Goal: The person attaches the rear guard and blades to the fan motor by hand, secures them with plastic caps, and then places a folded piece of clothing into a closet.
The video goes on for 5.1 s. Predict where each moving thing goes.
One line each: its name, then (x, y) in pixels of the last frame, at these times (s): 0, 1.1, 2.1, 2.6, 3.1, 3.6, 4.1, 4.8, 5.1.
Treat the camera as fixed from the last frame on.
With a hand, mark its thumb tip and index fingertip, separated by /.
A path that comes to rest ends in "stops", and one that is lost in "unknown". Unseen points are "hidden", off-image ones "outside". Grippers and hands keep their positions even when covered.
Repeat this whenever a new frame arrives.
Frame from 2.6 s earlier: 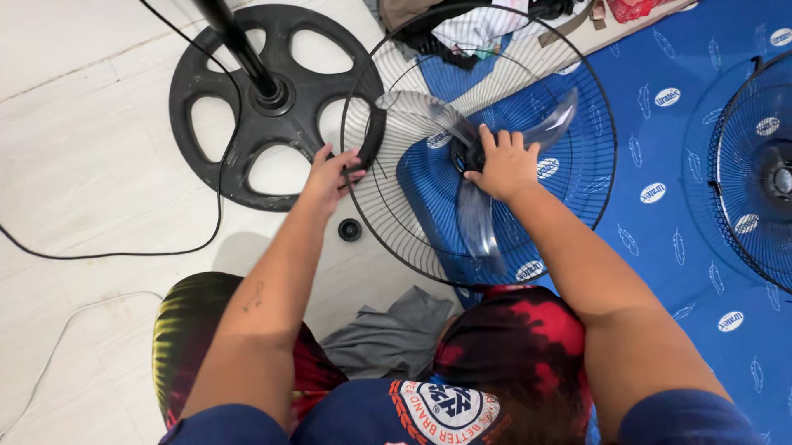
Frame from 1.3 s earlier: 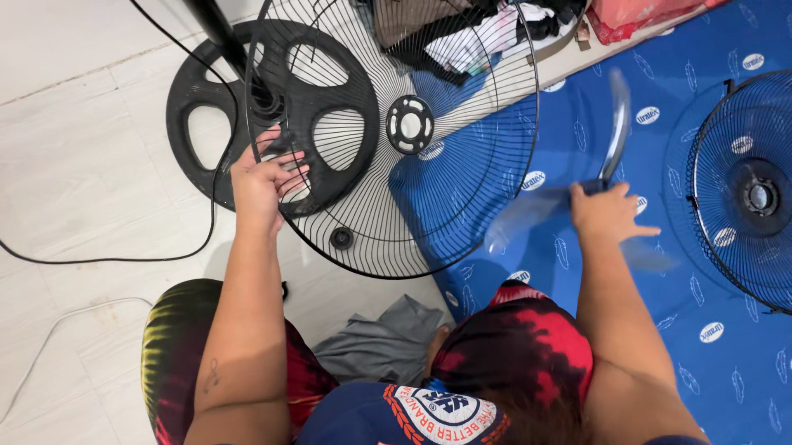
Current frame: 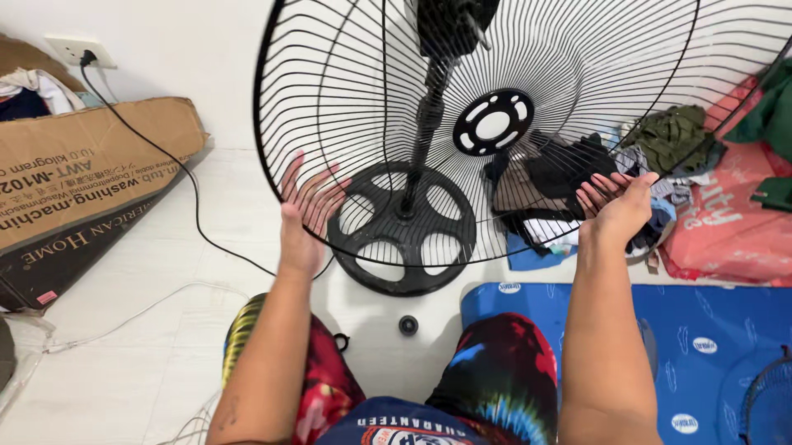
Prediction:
black wire rear fan guard: (493, 122) (465, 22) (462, 11) (462, 9) (452, 55) hidden hidden (470, 11) (469, 15)
black plastic locking ring: (340, 342) (340, 342) (340, 342) (340, 342) (340, 342) (340, 342) (337, 345) (379, 269) (503, 78)
left hand: (281, 205)/(302, 156) (263, 96)/(302, 81) (289, 77)/(312, 76) (292, 75)/(304, 61) (287, 70)/(302, 62) unknown
right hand: (657, 176)/(619, 178) (633, 83)/(596, 92) (617, 60)/(584, 71) (623, 58)/(592, 72) (609, 57)/(596, 70) (476, 200)/(499, 192) (353, 349)/(330, 343) (369, 274)/(382, 255) (481, 89)/(523, 83)

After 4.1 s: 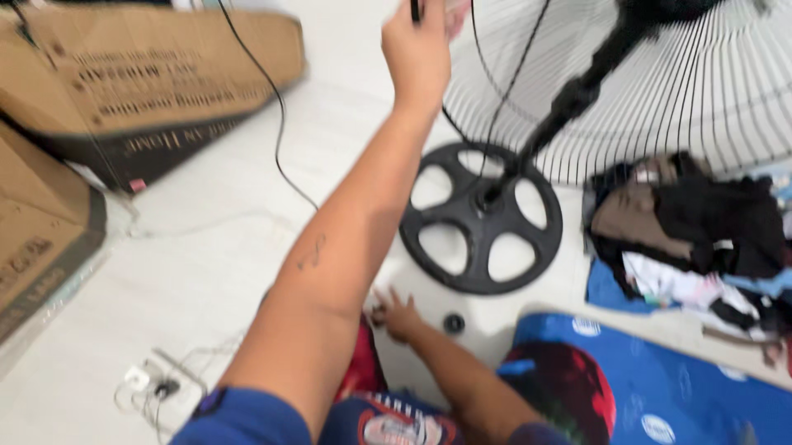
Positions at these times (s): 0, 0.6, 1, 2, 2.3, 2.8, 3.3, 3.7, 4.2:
black plastic locking ring: (377, 316) (452, 258) outside outside outside outside outside outside outside
right hand: (391, 325)/(371, 311) (435, 262)/(455, 246) (693, 85)/(778, 92) outside outside outside (666, 2)/outside (658, 0)/outside (656, 30)/(709, 49)

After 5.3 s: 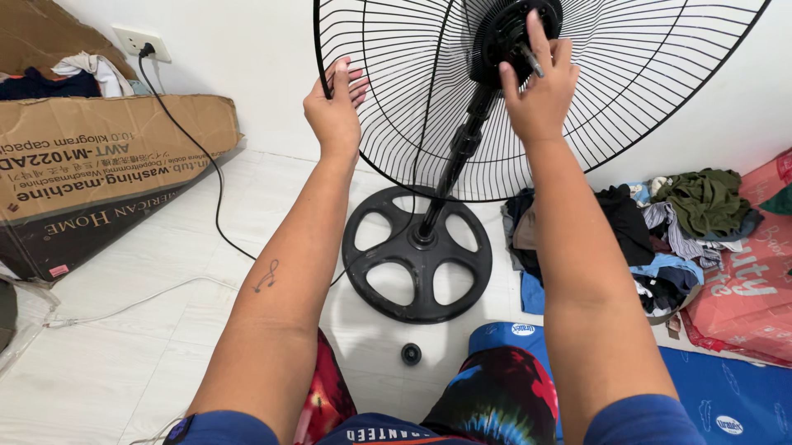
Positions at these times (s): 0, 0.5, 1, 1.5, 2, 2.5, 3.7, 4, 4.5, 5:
right hand: (500, 73)/(537, 25) (497, 67)/(538, 69) (498, 68)/(532, 62) (496, 51)/(533, 20) (481, 57)/(507, 83) (491, 75)/(544, 50) (489, 53)/(536, 56) (495, 33)/(516, 72) (506, 61)/(550, 23) (493, 50)/(541, 52)

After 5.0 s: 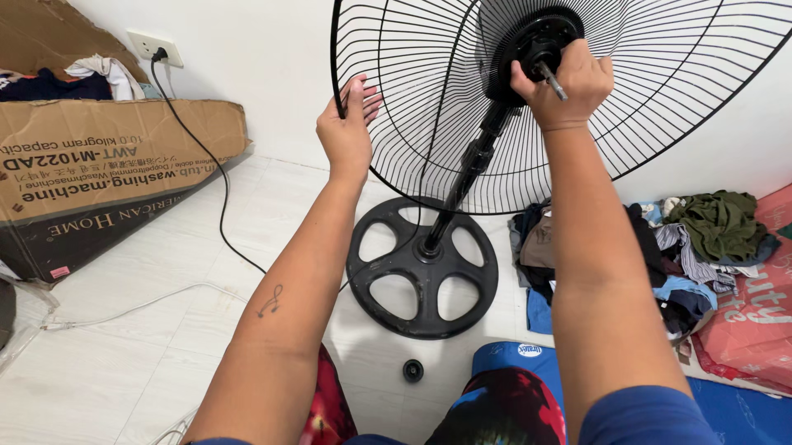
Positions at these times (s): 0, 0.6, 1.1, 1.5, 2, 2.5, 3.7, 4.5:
black wire rear fan guard: (537, 57) (537, 56) (537, 61) (543, 62) (545, 58) (540, 56) (406, 160) (406, 160)
left hand: (356, 83)/(367, 78) (356, 86)/(366, 82) (355, 88)/(366, 85) (356, 88)/(368, 85) (357, 88)/(369, 85) (358, 89)/(328, 73) (363, 98)/(337, 84) (353, 194)/(321, 179)
right hand: (509, 67)/(559, 70) (516, 51)/(557, 65) (518, 59)/(558, 66) (522, 57)/(552, 72) (526, 46)/(548, 70) (520, 68)/(545, 69) (533, 133)/(551, 136) (522, 107)/(560, 116)

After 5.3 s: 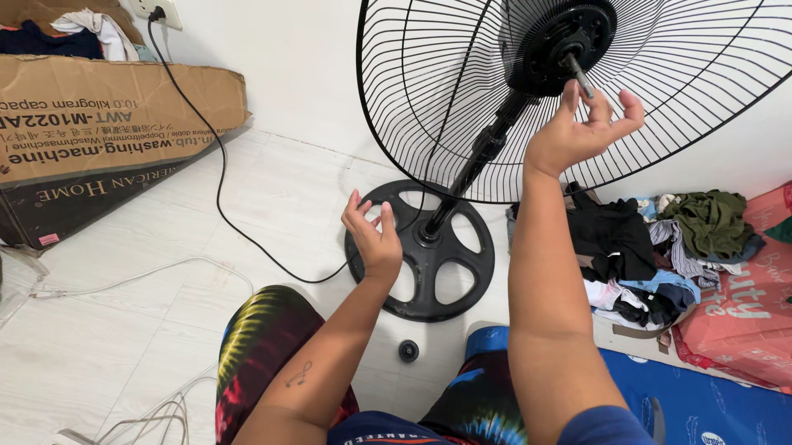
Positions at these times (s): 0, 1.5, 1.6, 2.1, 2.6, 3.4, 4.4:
translucent three-blade fan propeller: (657, 423) (657, 423) (657, 423) (657, 423) outside (682, 367) (524, 224)
left hand: (388, 206)/(357, 189) (476, 237)/(469, 230) (492, 250)/(487, 215) (521, 343)/(523, 322) (516, 353)/(516, 334) (549, 337)/(550, 309) (485, 266)/(516, 175)
right hand: (571, 81)/(619, 89) (517, 281)/(521, 291) (533, 289)/(539, 298) (585, 373)/(628, 369) outside (621, 360)/(711, 384) (494, 241)/(544, 226)

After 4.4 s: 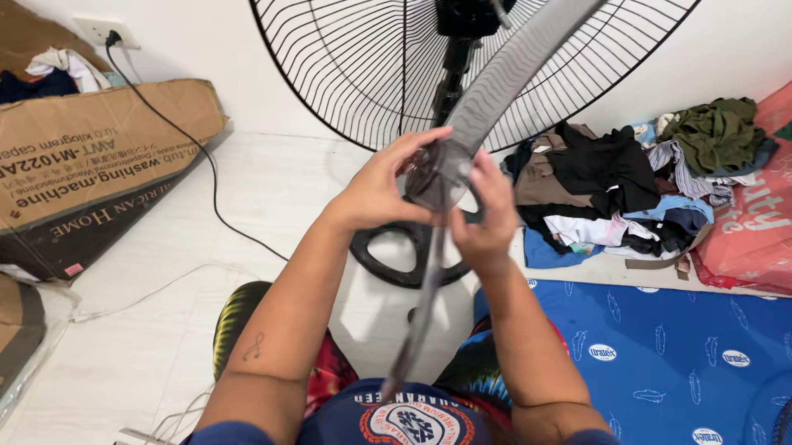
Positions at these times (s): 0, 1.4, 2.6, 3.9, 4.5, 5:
translucent three-blade fan propeller: (439, 176) (500, 137) (517, 31) (509, 17) (496, 42) hidden
left hand: (439, 224)/(452, 128) (473, 111)/(506, 69) (458, 106)/(431, 37) (414, 91)/(371, 53) (407, 127)/(368, 88) unknown
right hand: (451, 198)/(486, 174) (472, 154)/(538, 102) (477, 53)/outside (467, 44)/outside (459, 67)/(532, 25) unknown

